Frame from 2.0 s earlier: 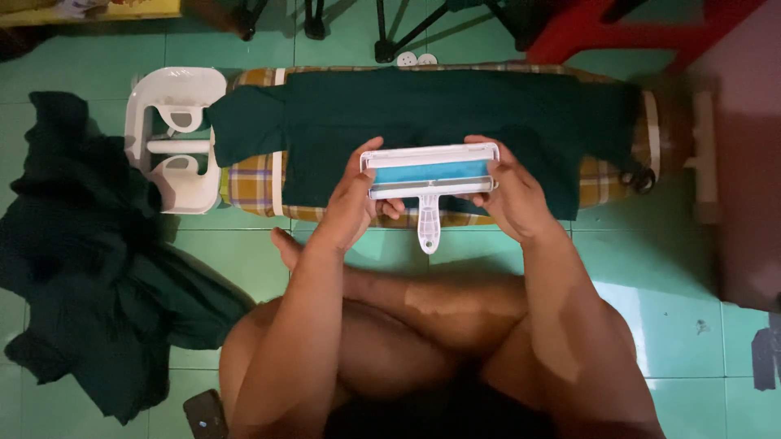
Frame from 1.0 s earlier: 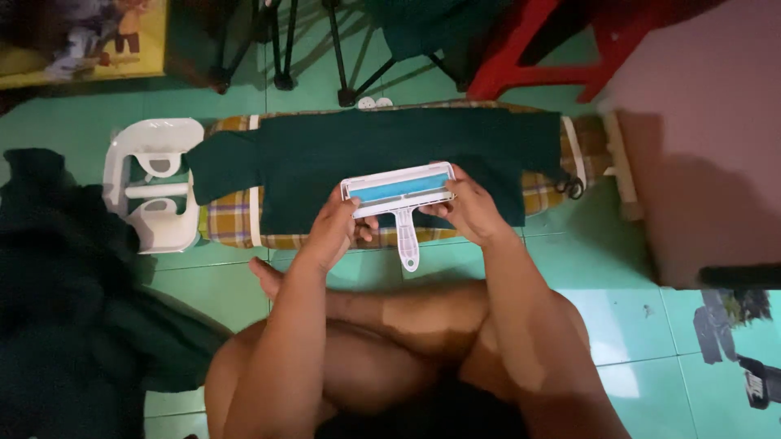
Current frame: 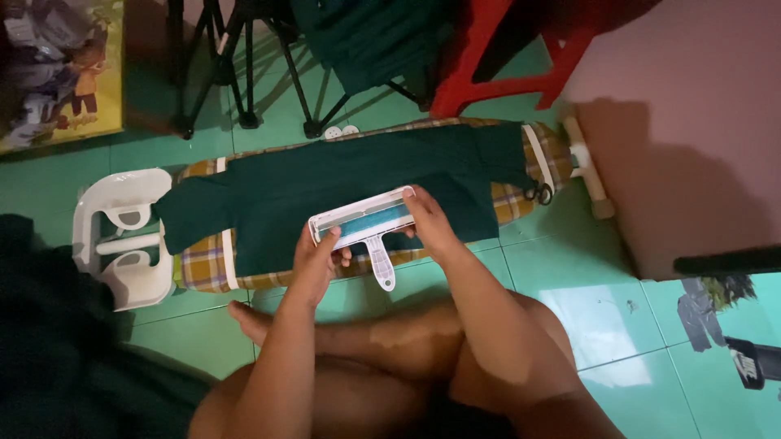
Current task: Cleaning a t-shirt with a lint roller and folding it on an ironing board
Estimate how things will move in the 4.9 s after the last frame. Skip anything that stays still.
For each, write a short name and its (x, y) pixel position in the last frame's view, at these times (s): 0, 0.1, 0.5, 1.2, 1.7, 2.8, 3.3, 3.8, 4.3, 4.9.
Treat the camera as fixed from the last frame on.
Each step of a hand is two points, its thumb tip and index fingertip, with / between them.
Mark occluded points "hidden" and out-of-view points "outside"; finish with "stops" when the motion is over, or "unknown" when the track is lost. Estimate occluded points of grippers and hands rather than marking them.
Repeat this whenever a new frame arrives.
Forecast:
white lint roller: (366, 224) (366, 223) (365, 225) (372, 177) (357, 194) (358, 195) (357, 205) (368, 208) (435, 215) (427, 201)
left hand: (336, 227)/(330, 216) (334, 226)/(329, 217) (332, 224)/(329, 221) (284, 215)/(314, 199) (340, 227)/(309, 201) (307, 214)/(313, 202) (329, 226)/(321, 207) (358, 233)/(344, 221) (342, 257)/(316, 230) (336, 250)/(319, 231)
right hand: (406, 192)/(400, 191) (397, 198)/(393, 193) (398, 199)/(394, 197) (382, 214)/(391, 212) (377, 218)/(376, 233) (381, 217)/(379, 235) (387, 216)/(379, 237) (397, 198)/(385, 200) (453, 202)/(456, 216) (450, 184)/(460, 192)

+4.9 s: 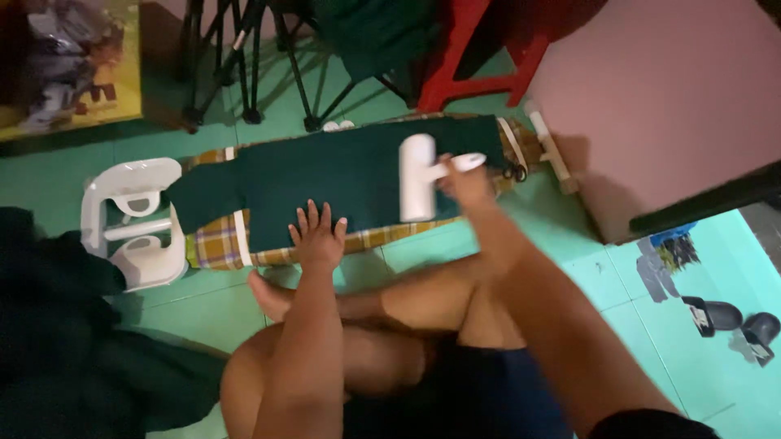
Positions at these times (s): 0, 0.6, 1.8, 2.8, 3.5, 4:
white lint roller: (422, 177) (478, 189) (485, 162) (331, 196) (364, 203) (297, 210)
left hand: (344, 221)/(326, 207) (334, 227)/(316, 203) (339, 241)/(323, 216) (374, 206)/(371, 204) (340, 190)/(337, 195) (264, 198)/(262, 207)
right hand: (442, 159)/(451, 168) (491, 174)/(496, 185) (511, 172)/(513, 154) (373, 225)/(369, 223) (404, 203)/(415, 188) (404, 202)/(417, 186)

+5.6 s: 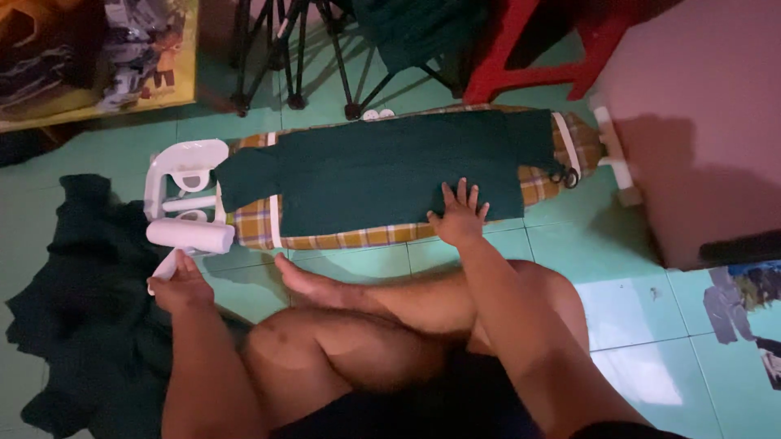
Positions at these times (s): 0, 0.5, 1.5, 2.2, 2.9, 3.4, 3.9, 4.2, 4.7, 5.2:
dark green t-shirt: (397, 171) (397, 171) (382, 167) (384, 183) (393, 196) (389, 169) (380, 146) (385, 174) (386, 188) (387, 197)
left hand: (149, 271)/(165, 262) (189, 258)/(142, 277) (302, 188)/(298, 185) (307, 182)/(302, 160) (319, 200)/(304, 189) (272, 159)/(262, 146) (269, 201)/(274, 193) (294, 221)/(297, 217) (300, 253)/(297, 239) (307, 267)/(303, 241)
right hand: (429, 217)/(445, 187) (427, 213)/(443, 183) (474, 172)/(473, 163) (456, 164)/(456, 134) (450, 182)/(469, 166) (502, 128)/(500, 106) (506, 174)/(506, 169) (497, 210)/(487, 189) (486, 232)/(478, 210) (485, 246)/(486, 218)

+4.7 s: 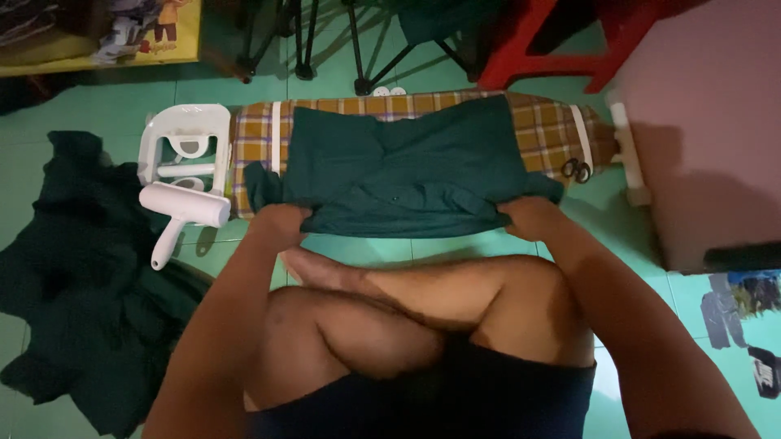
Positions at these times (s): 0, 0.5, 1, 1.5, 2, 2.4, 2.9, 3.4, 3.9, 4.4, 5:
left hand: (309, 235)/(306, 220) (317, 251)/(312, 223) (287, 188)/(286, 180) (289, 142)/(287, 148) (295, 156)/(292, 150) (304, 143)/(301, 144) (303, 132)/(294, 126) (299, 131)/(294, 132) (298, 132)/(292, 131) (290, 156)/(285, 155) (298, 149)/(300, 152)
right hand: (502, 227)/(495, 203) (501, 242)/(503, 213) (523, 167)/(531, 163) (523, 117)/(522, 120) (488, 128)/(494, 126) (497, 134)/(500, 126) (506, 104)/(510, 109) (507, 115)/(505, 113) (494, 115)/(494, 121) (498, 153)/(500, 149) (510, 133)/(511, 134)

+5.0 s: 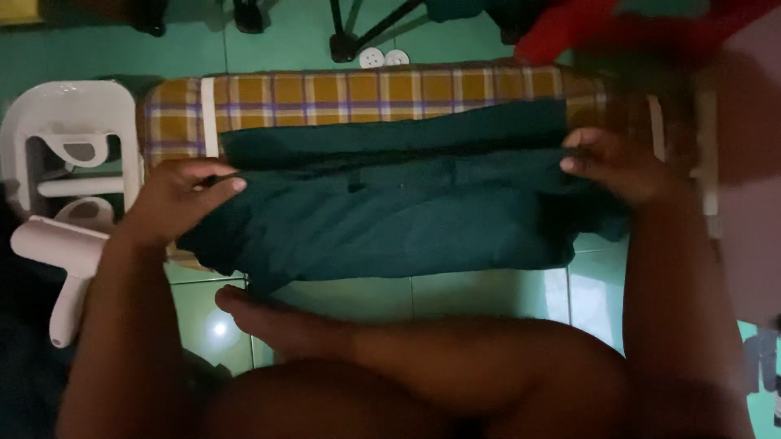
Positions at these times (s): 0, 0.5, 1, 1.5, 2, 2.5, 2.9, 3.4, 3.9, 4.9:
dark green t-shirt: (403, 201) (401, 202) (408, 193) (402, 190) (443, 205) (413, 262) (418, 244) (418, 111) (406, 197) (407, 205)
left hand: (241, 185)/(246, 183) (234, 182)/(232, 183) (246, 137)/(236, 133) (193, 139)/(194, 134) outside (37, 292)/(32, 263) (62, 251)/(50, 249) (103, 199)/(86, 170) (237, 292)/(214, 292) (251, 302)/(239, 291)
right hand: (564, 163)/(561, 157) (570, 131)/(567, 125) (556, 115)/(567, 105) (631, 101)/(620, 98) outside outside (771, 167)/(761, 159) (706, 146)/(720, 137) (582, 260)/(598, 260) (565, 280)/(572, 271)

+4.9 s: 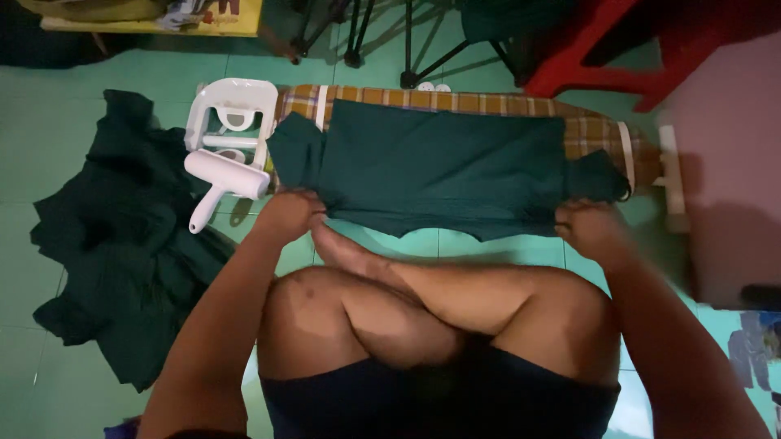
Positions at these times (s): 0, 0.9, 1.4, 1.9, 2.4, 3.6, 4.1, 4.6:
left hand: (328, 219)/(319, 214) (313, 143)/(311, 152) (315, 172)/(299, 184) (317, 206)/(286, 209) (323, 219)/(298, 218) (323, 211)/(314, 211) (302, 188)/(308, 178) (305, 205)/(301, 183)
right hand: (554, 232)/(560, 226) (487, 209)/(501, 180) (532, 197)/(536, 189) (548, 236)/(562, 245) (542, 231)/(552, 237) (546, 239)/(548, 241) (583, 208)/(586, 202) (583, 227)/(586, 207)

